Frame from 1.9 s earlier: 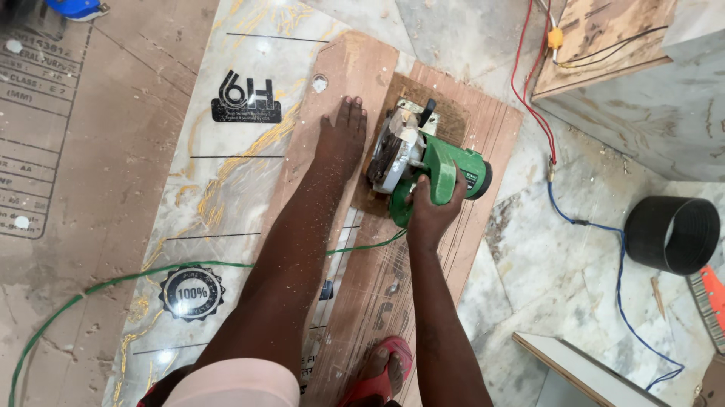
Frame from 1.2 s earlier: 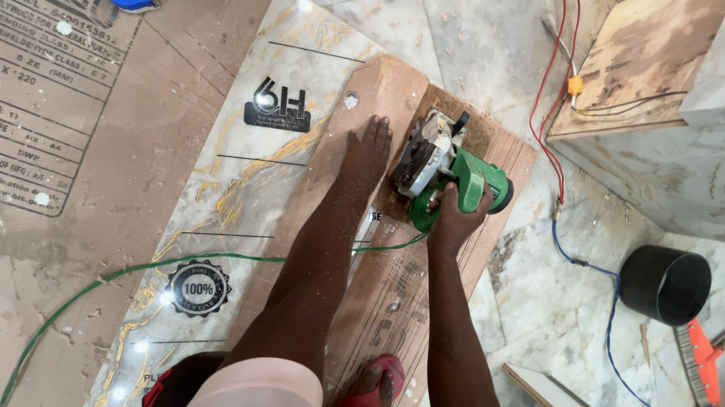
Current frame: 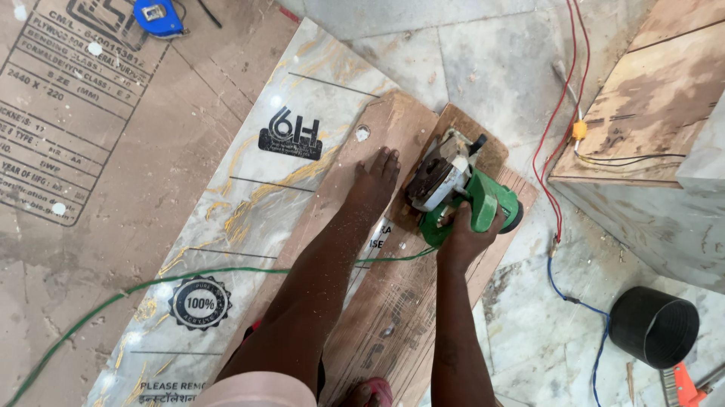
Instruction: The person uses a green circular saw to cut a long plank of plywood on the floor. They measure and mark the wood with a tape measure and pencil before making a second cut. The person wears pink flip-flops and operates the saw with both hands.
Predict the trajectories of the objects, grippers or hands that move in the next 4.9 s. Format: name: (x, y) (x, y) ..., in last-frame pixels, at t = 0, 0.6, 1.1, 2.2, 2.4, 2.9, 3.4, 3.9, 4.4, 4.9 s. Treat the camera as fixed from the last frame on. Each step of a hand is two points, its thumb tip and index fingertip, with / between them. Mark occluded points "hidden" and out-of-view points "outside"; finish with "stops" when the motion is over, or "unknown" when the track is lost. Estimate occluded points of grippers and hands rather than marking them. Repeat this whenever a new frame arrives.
green circular saw: (462, 183) (464, 176) (465, 168) (473, 155) (474, 153) (476, 149) (478, 145) (478, 140) (479, 136) (484, 129)
left hand: (379, 190)/(397, 162) (379, 192)/(397, 161) (382, 186)/(396, 159) (388, 177)/(410, 144) stops
right hand: (465, 203)/(487, 196) (469, 194)/(490, 188) (473, 188)/(496, 181) (483, 171)/(504, 165) (484, 169)/(506, 164) (488, 163)/(510, 157) (490, 160)/(511, 153) (493, 155)/(511, 147) (494, 149)/(513, 142) (498, 145)/(532, 132)

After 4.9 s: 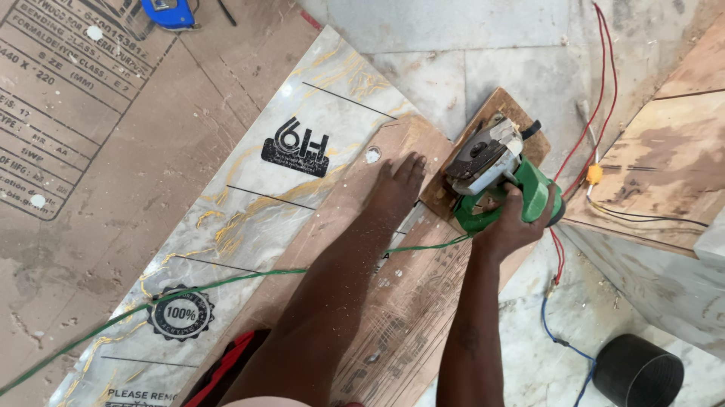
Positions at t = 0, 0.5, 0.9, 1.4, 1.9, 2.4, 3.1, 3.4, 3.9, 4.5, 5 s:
green circular saw: (501, 173) (585, 198) (597, 263) (507, 345) (467, 358) (459, 357) outside outside outside outside outside
green power cord: (210, 285) (210, 285) (210, 285) outside outside outside outside outside hidden hidden hidden
left hand: (392, 203)/(422, 169) (402, 192)/(415, 171) (393, 200)/(417, 171) (370, 357)/(353, 389) outside outside unknown
right hand: (513, 194)/(550, 184) (640, 243)/(675, 237) (666, 314)/(706, 306) (561, 395)/(554, 393) outside (469, 400)/(474, 393) outside outside outside outside outside

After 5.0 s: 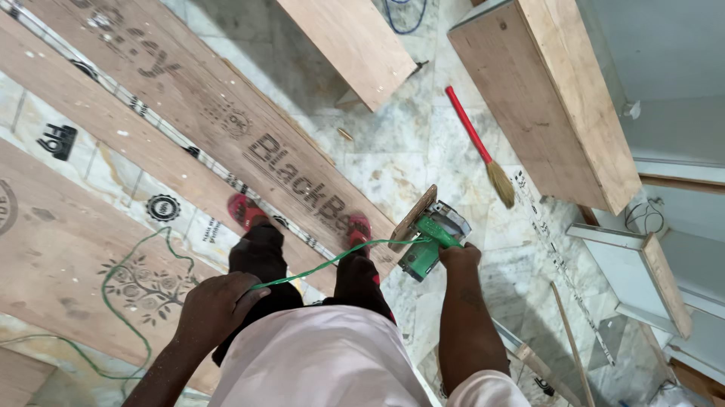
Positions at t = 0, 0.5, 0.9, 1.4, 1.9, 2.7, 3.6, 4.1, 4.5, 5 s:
green circular saw: (431, 233) (457, 243) (480, 273) (462, 290) (451, 290) (402, 236) (403, 253) (407, 259) (430, 256) (440, 250)
green power cord: (258, 286) (406, 324) (432, 364) (398, 393) (379, 406) (335, 323) (335, 322) (336, 322) (319, 343) (319, 343)
left hand: (264, 292)/(252, 286) (419, 330)/(409, 328) (437, 374)/(426, 371) (404, 403)/(396, 404) outside (334, 327)/(333, 325) (360, 323)/(357, 318) (363, 322)/(360, 320) (366, 319)/(366, 316) (373, 310)/(372, 304)
right hand: (467, 242)/(456, 238) (487, 244)/(476, 238) (511, 269)/(499, 263) (490, 281)/(479, 279) (472, 279)/(462, 277) (426, 239)/(422, 238) (422, 263)/(416, 263) (413, 271)/(413, 262) (432, 265)/(434, 259) (438, 260)/(444, 253)

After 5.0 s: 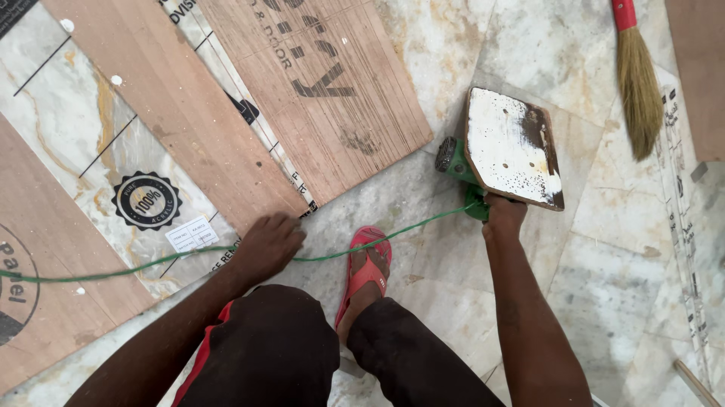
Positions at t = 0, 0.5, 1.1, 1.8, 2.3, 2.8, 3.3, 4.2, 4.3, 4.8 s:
narrow plywood plank: (181, 113) (166, 116) (121, 123) (95, 108) (95, 108) (95, 108) (95, 108) (74, 152) (80, 158) (102, 171)
thin offcut strip: (247, 107) (247, 107) (219, 110) (236, 98) (325, 47) (279, 36) stops
left hand: (297, 250)/(300, 233) (292, 220)/(298, 194) (273, 230)/(280, 211) (265, 251)/(272, 214) (265, 252)/(273, 211) (264, 254)/(272, 210) (262, 241)/(270, 202) (227, 255)/(236, 227) (227, 251)/(231, 225) (187, 304)/(174, 285)
right hand: (485, 194)/(501, 182) (412, 249)/(420, 257) (309, 206)/(321, 202) (339, 192)/(338, 188) (406, 152)/(406, 151) (339, 200)/(336, 190) (319, 223)/(315, 201) (323, 208)/(314, 203) (322, 204)/(316, 202) (248, 225)/(253, 220)

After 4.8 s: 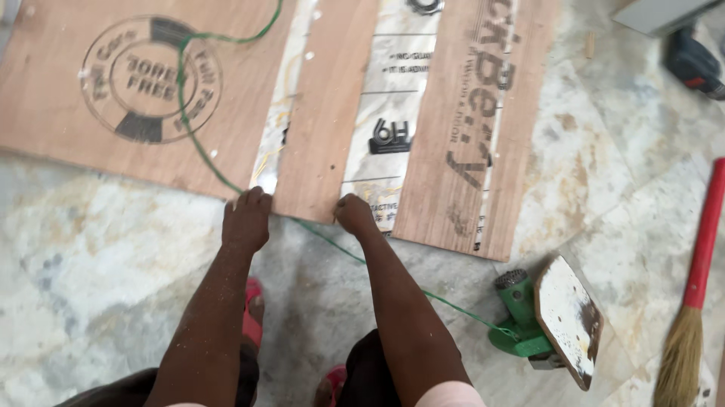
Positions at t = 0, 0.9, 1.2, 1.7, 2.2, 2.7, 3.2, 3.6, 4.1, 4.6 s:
narrow plywood plank: (331, 102) (314, 89) (322, 65) (327, 65) (333, 95) stops
left hand: (261, 221)/(267, 200) (296, 210)/(270, 183) (289, 218)/(286, 183) (325, 220)/(331, 207) (318, 217)/(323, 210) (320, 237)/(326, 210) (322, 245)/(328, 209) (323, 245)/(328, 207) (317, 237)/(327, 208) (317, 233)/(326, 204)
right hand: (338, 209)/(342, 209) (325, 207)/(333, 199) (324, 218)/(328, 203) (357, 181)/(365, 158) (422, 179)/(428, 166) (360, 215)/(363, 192) (368, 211)/(374, 190) (368, 209)/(375, 186) (377, 207)/(382, 188) (376, 206)/(383, 188)

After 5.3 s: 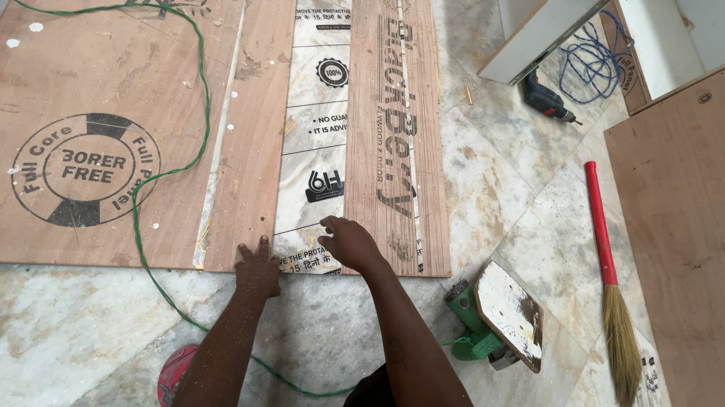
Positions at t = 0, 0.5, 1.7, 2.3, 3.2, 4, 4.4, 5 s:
left hand: (274, 289)/(277, 255) (274, 289)/(278, 254) (277, 291)/(286, 252) (284, 292)/(282, 247) (295, 243)/(294, 233) (316, 242)/(303, 231) (322, 237)/(309, 233) (319, 249)/(303, 245)
right hand: (319, 240)/(324, 224) (319, 240)/(324, 225) (337, 237)/(337, 227) (337, 242)/(339, 230) (310, 221)/(313, 205) (309, 236)/(309, 221) (319, 235)/(325, 212) (320, 236)/(327, 217)

